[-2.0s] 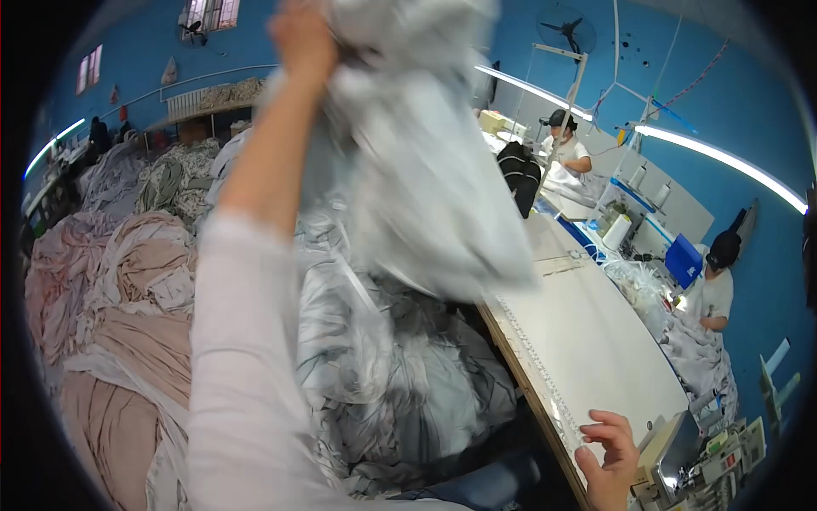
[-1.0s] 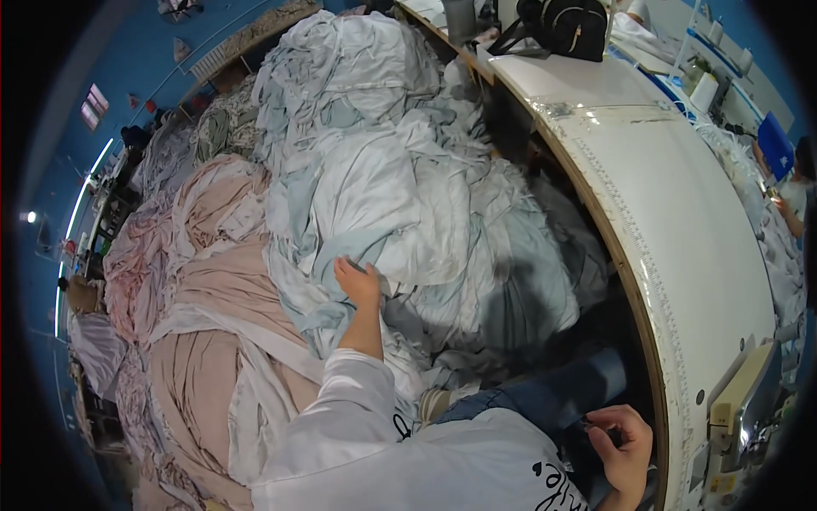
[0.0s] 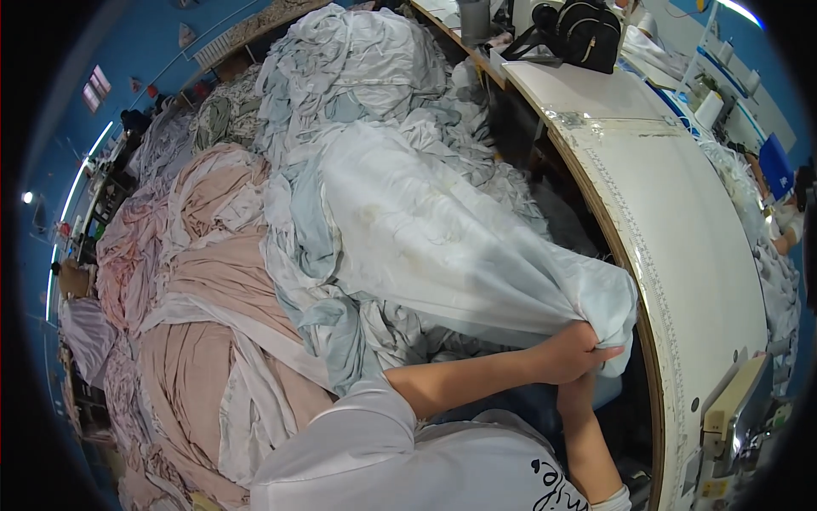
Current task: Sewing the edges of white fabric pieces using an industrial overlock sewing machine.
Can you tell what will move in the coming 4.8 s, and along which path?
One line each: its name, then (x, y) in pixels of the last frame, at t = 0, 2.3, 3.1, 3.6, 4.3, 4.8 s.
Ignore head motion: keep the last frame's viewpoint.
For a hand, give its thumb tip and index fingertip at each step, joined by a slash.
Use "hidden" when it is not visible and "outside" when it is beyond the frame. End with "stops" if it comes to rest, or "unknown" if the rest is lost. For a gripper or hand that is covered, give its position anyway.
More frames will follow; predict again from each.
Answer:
white and pale blue fabric piece: (440, 243) (670, 308) (483, 351) (526, 392) (461, 358) (552, 380)

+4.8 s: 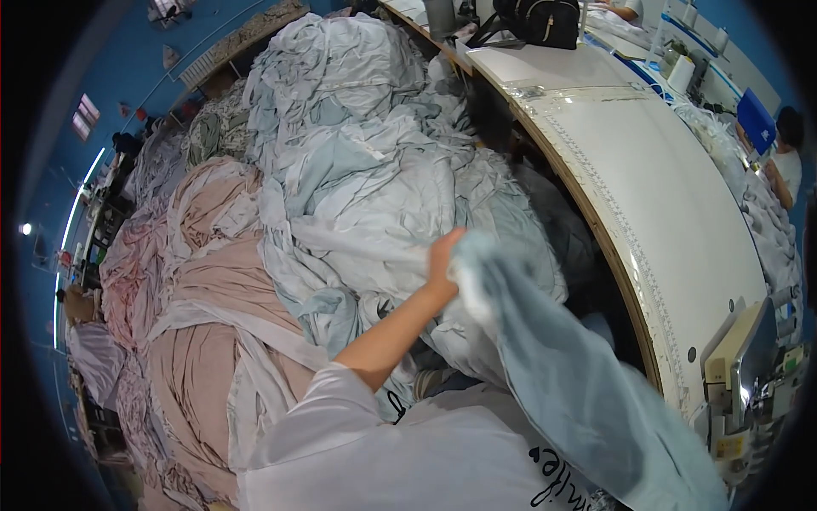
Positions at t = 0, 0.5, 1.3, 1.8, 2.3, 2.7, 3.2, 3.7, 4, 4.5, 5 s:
white and pale blue fabric piece: (536, 339) (695, 458) (718, 318) (710, 325) (716, 298) (726, 315) (728, 323) (721, 325) (722, 325) (736, 316) (729, 315)

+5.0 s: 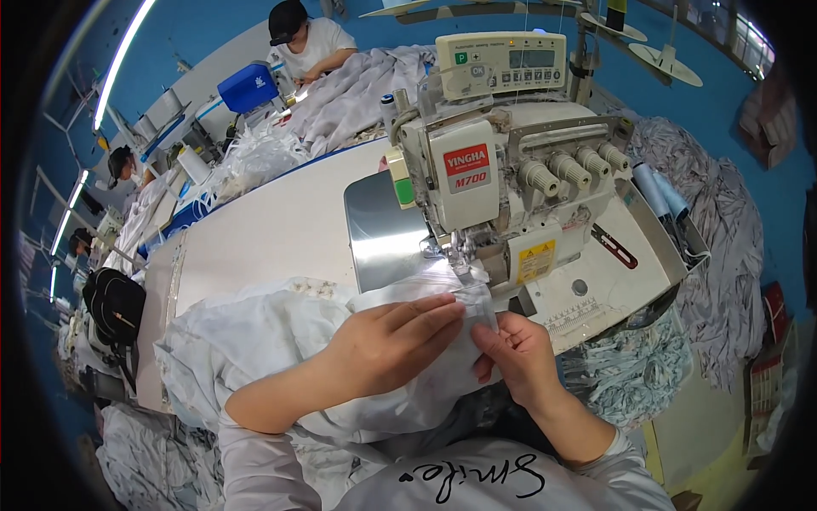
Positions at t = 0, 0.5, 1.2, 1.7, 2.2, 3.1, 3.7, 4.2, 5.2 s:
white and pale blue fabric piece: (313, 345) (352, 352) (371, 345) (349, 331) (320, 305) (331, 278) (352, 321) (358, 319) (351, 314)
left hand: (432, 337)/(452, 319) (386, 266)/(399, 233) (244, 395)/(228, 400) (180, 326)/(172, 331) (113, 232)/(119, 223) (169, 172)/(177, 164) (177, 237)/(175, 233) (318, 375)/(306, 351) (276, 369)/(268, 363)

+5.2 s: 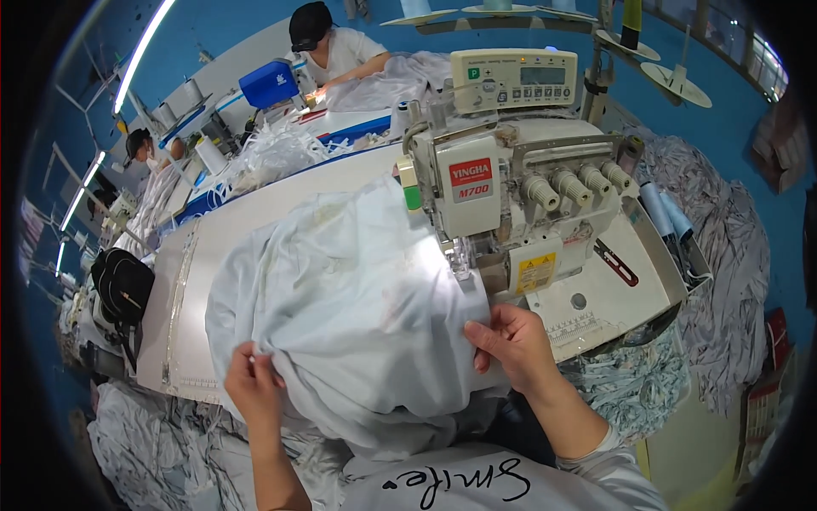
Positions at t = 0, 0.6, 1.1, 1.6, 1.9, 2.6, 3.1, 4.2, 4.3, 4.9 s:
white and pale blue fabric piece: (351, 313) (336, 309) (347, 317) (312, 288) (307, 277) (343, 285) (326, 336) (330, 281) (327, 265) (299, 224)
left hand: (275, 361)/(268, 355) (193, 162)/(192, 170) (285, 345)/(285, 339) (164, 94)/(163, 88) (170, 61)/(169, 60) (255, 251)/(247, 219) (259, 338)/(262, 337) (181, 73)/(184, 62) (180, 51)/(182, 40) outside

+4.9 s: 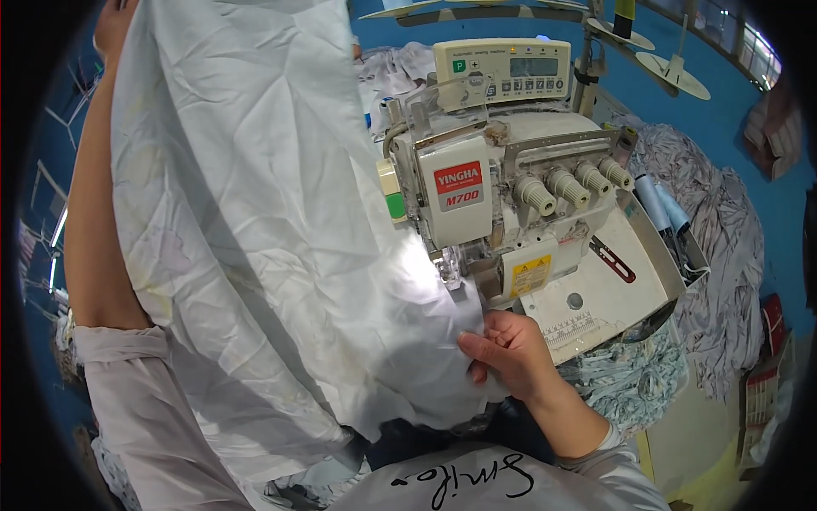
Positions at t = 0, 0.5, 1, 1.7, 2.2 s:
white and pale blue fabric piece: (281, 236) (300, 273) (319, 319) (318, 312) (311, 302)
right hand: (462, 340)/(474, 348) (463, 342)/(479, 351) (471, 332)/(471, 341) (481, 369)/(489, 364) (479, 356)/(482, 344)

